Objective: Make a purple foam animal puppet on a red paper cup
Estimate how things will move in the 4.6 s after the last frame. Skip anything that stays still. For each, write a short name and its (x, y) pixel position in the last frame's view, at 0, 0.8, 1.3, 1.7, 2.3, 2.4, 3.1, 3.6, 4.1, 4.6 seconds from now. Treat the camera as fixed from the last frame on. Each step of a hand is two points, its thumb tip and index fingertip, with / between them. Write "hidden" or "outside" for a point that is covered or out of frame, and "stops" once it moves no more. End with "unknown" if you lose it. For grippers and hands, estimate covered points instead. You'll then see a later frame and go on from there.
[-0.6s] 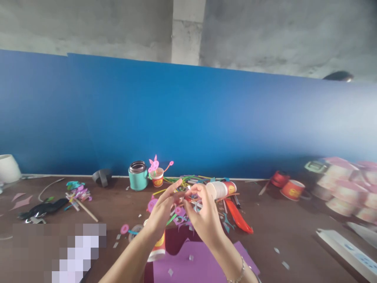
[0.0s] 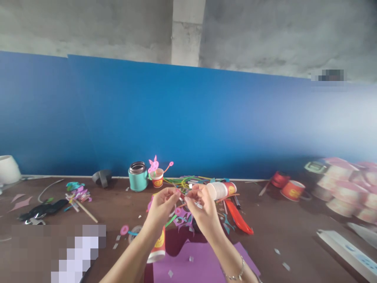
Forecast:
left hand: (182, 190)/(181, 196) (182, 192)/(182, 200) (185, 193)/(183, 200) (179, 192)/(181, 199) (181, 195)/(183, 204) (182, 195)/(183, 204) (182, 196)/(184, 204) (183, 196)/(183, 204) (181, 197)/(180, 204) (151, 195)/(152, 187)
right hand: (187, 196)/(191, 192) (184, 198)/(184, 204) (183, 199)/(184, 206) (185, 197)/(183, 191) (186, 198)/(185, 208) (186, 199)/(185, 209) (186, 199)/(185, 208) (187, 200)/(187, 208) (189, 201)/(185, 201) (189, 195)/(188, 201)

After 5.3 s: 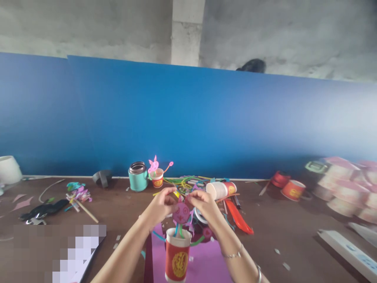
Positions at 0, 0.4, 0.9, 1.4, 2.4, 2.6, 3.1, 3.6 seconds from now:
red paper cup puppet with purple foam head: (178, 249) (178, 250) (174, 250) (172, 252) (185, 246) (186, 249) (185, 243) (186, 218)
small purple foam ear piece: (186, 198) (186, 199) (186, 200) (185, 202) (189, 197) (189, 198) (189, 195) (199, 176)
left hand: (180, 208)/(177, 190) (179, 207)/(177, 191) (178, 208)/(177, 191) (184, 207)/(183, 206) (185, 205)/(182, 211) (186, 206)/(186, 200) (183, 196)/(182, 194) (192, 206)/(184, 188)
right hand: (187, 197)/(187, 200) (187, 200)/(186, 202) (185, 203)/(187, 201) (185, 205)/(188, 196) (190, 202)/(189, 192) (191, 205)/(188, 193) (189, 205)/(189, 203) (200, 188)/(202, 189)

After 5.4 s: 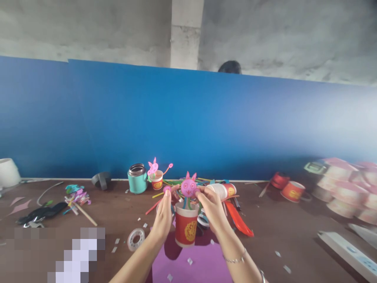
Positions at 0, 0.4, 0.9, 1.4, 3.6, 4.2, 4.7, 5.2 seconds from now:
red paper cup puppet with purple foam head: (187, 220) (185, 222) (184, 223) (184, 224) hidden (169, 180) stops
small purple foam ear piece: (194, 176) (191, 178) (187, 180) (186, 183) hidden (171, 158) stops
plain red paper cup: (218, 191) (218, 191) (218, 191) (218, 191) (218, 191) (213, 192) (215, 192) (202, 201)
right hand: (195, 190)/(194, 192) (192, 192)/(191, 196) (189, 193)/(189, 197) (189, 194)/(187, 198) unknown

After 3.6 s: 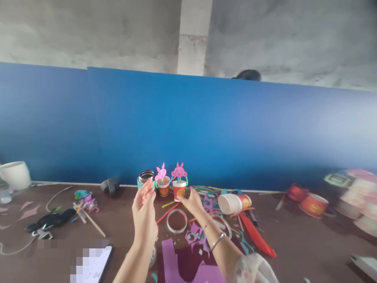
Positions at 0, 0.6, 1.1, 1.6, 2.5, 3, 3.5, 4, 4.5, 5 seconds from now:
plain red paper cup: (230, 204) (228, 204) (231, 204) (217, 214) (180, 241) (180, 241) (178, 233) (180, 235) (179, 235) (187, 236)
black-handled scissors: hidden (212, 244) (212, 244) (212, 244) (211, 236) (219, 245) (213, 253) (206, 262) (204, 263) (211, 255)
left hand: (155, 189)/(150, 181) (190, 215)/(190, 208) (191, 254)/(198, 252) (192, 256)/(186, 229) (187, 240)/(185, 230) (183, 236)/(181, 224) (186, 240)/(168, 214) (181, 237)/(180, 232) (180, 237)/(181, 236) (188, 247)/(191, 250)

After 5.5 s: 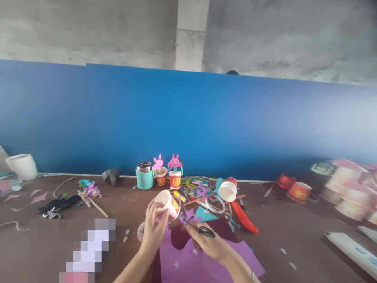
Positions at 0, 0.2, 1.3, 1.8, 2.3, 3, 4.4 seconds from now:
plain red paper cup: (168, 206) (174, 210) (173, 218) (170, 206) (167, 206) (164, 207) (162, 206)
black-handled scissors: (199, 228) (199, 229) (191, 239) (191, 238) (189, 241) (183, 239) (183, 239)
long wooden stick: hidden hidden hidden hidden hidden (192, 202) (189, 246)
left hand: (168, 210)/(166, 209) (168, 210)/(163, 201) (174, 215)/(172, 216) (173, 218)/(170, 218) unknown
right hand: (187, 222)/(185, 233) (186, 221)/(187, 212) (181, 228)/(180, 215) (184, 228)/(177, 219) (188, 231)/(182, 219) (202, 201)/(199, 207) (179, 232)/(177, 232)

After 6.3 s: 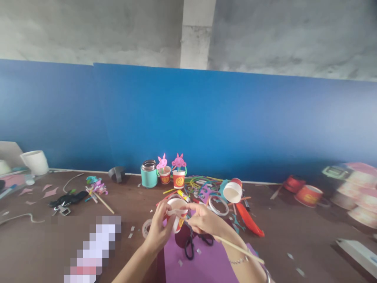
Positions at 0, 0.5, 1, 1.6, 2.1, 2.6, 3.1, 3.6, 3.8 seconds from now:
plain red paper cup: (177, 213) (177, 213) (175, 214) (172, 206) (172, 208) (173, 209) (173, 211) stops
long wooden stick: (224, 241) (223, 245) (222, 250) (206, 250) (210, 247) (208, 252) (195, 255) (189, 255) (189, 256)
left hand: (174, 213)/(173, 215) (174, 215)/(171, 218) (177, 214)/(165, 194) (176, 213)/(166, 195) (179, 215)/(173, 198) (181, 218)/(174, 199) (168, 209)/(171, 200) stops
right hand: (190, 223)/(180, 211) (188, 223)/(178, 210) (185, 216)/(178, 209) (182, 214)/(185, 200) (187, 221)/(183, 231) (185, 221)/(181, 230) (181, 228)/(174, 233) (179, 229)/(171, 232) (179, 230)/(171, 232)

